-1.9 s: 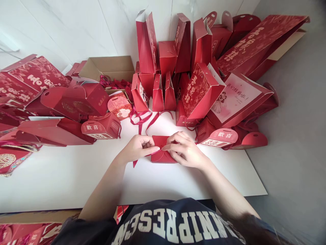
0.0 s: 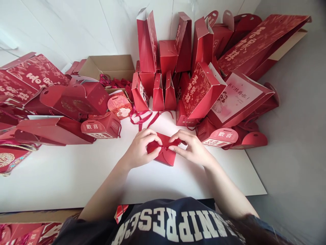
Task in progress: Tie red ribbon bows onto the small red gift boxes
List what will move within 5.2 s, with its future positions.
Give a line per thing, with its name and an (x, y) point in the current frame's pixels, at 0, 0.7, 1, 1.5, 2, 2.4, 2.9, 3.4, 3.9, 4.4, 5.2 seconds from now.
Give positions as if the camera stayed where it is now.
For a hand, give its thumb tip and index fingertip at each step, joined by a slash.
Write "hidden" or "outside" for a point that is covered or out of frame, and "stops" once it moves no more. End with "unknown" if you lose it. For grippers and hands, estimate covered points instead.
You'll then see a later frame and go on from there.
left hand: (159, 147)/(161, 146) (156, 140)/(153, 142) (162, 144)/(157, 141) (166, 148)/(165, 150) (162, 151)/(160, 145) (165, 149)/(163, 146) (160, 152)/(156, 147) (158, 150)/(153, 153) (158, 144)/(154, 147) (165, 148)/(165, 146) (164, 149)/(164, 149)
right hand: (171, 147)/(171, 144) (177, 144)/(177, 144) (176, 144)/(179, 145) (172, 143)/(176, 143) (170, 141)/(173, 140) (175, 143)/(173, 141) (174, 151)/(172, 144) (174, 149)/(174, 149) (173, 149)/(174, 147) (176, 146)/(174, 144) (175, 142)/(170, 141)

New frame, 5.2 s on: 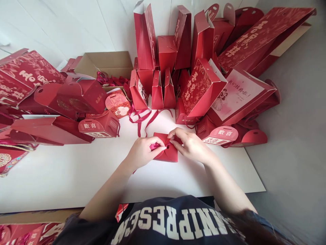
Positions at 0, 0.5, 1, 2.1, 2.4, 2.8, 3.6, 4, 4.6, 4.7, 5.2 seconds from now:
small red gift box: (166, 148) (165, 149) (163, 150) (164, 150) (161, 144) (165, 143) (165, 144) (165, 151) stops
red satin ribbon: (166, 146) (165, 147) (165, 148) (166, 149) (159, 142) (164, 140) (165, 143) (165, 149) stops
left hand: (163, 148)/(163, 148) (164, 149)/(164, 150) (162, 150)/(157, 145) (156, 149)/(146, 154) (151, 136)/(146, 142) (152, 137)/(146, 142) (153, 143)/(149, 149) (150, 158)/(151, 160) (161, 158)/(159, 161) (161, 160)/(159, 161) (163, 153)/(160, 152)
right hand: (174, 141)/(170, 140) (172, 147)/(168, 143) (175, 146)/(170, 145) (172, 145)/(176, 149) (170, 144)/(174, 148) (172, 142)/(176, 148) (180, 139)/(180, 147) (178, 145)/(181, 149) (175, 143)/(179, 147) stops

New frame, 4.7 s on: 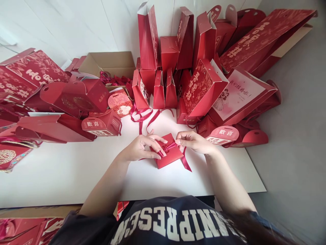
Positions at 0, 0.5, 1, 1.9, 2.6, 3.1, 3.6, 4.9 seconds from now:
small red gift box: (168, 151) (166, 150) (166, 150) (166, 151) (164, 136) stops
red satin ribbon: (168, 148) (166, 147) (165, 147) (168, 149) (163, 129) (164, 128) (164, 129) (161, 129)
left hand: (162, 158)/(160, 158) (164, 151)/(161, 151) (161, 145)/(162, 151) (165, 150)/(166, 147) (165, 132)/(164, 126) (166, 130)/(164, 131) (167, 132)/(165, 130) (160, 127)/(161, 118)
right hand: (176, 142)/(180, 146) (175, 142)/(178, 147) (175, 141)/(178, 145) (181, 151)/(177, 154) (167, 129)/(161, 130) (168, 130)/(158, 130) (174, 134)/(171, 130) (168, 131)/(170, 134)

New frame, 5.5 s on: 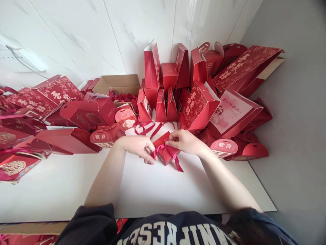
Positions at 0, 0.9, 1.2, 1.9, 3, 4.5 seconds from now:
left hand: (155, 162)/(153, 162) (162, 147)/(154, 150) (159, 148)/(152, 151) (166, 146)/(167, 148) (167, 146)/(169, 143) (160, 145)/(162, 143)
right hand: (167, 143)/(174, 146) (173, 140)/(182, 144) (175, 141)/(185, 143) (174, 142)/(185, 143) (174, 144)/(169, 146) (180, 142)/(174, 146)

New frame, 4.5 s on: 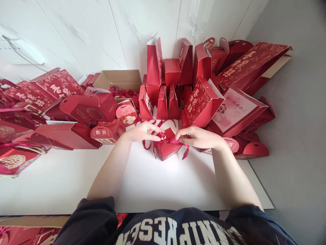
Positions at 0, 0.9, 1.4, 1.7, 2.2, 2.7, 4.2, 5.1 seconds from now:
left hand: (161, 142)/(162, 140) (163, 139)/(156, 145) (163, 138)/(156, 142) (162, 140)/(156, 142) (163, 147)/(162, 147) (170, 137)/(170, 139) (170, 138)/(169, 139) (170, 135)/(165, 135)
right hand: (181, 139)/(175, 143) (173, 138)/(177, 138) (171, 139)/(184, 142) (175, 137)/(183, 140) (176, 137)/(185, 137) (175, 137)/(183, 138) (172, 135)/(168, 135) (170, 132)/(172, 137)

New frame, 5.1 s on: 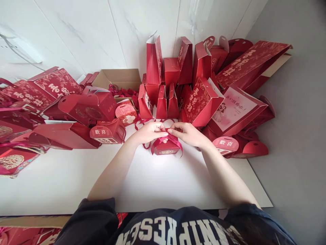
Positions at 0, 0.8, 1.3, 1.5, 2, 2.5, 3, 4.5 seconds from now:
left hand: (170, 134)/(165, 135) (169, 132)/(165, 136) (169, 134)/(164, 136) (169, 142)/(165, 135) (165, 139)/(168, 139) (163, 137)/(166, 138) (163, 137)/(163, 137) (157, 136)/(156, 140)
right hand: (170, 131)/(172, 136) (167, 136)/(168, 137) (172, 140)/(167, 141) (173, 139)/(168, 141) (174, 140)/(169, 141) (170, 136)/(168, 136) (168, 139)/(168, 138) (178, 138)/(179, 138)

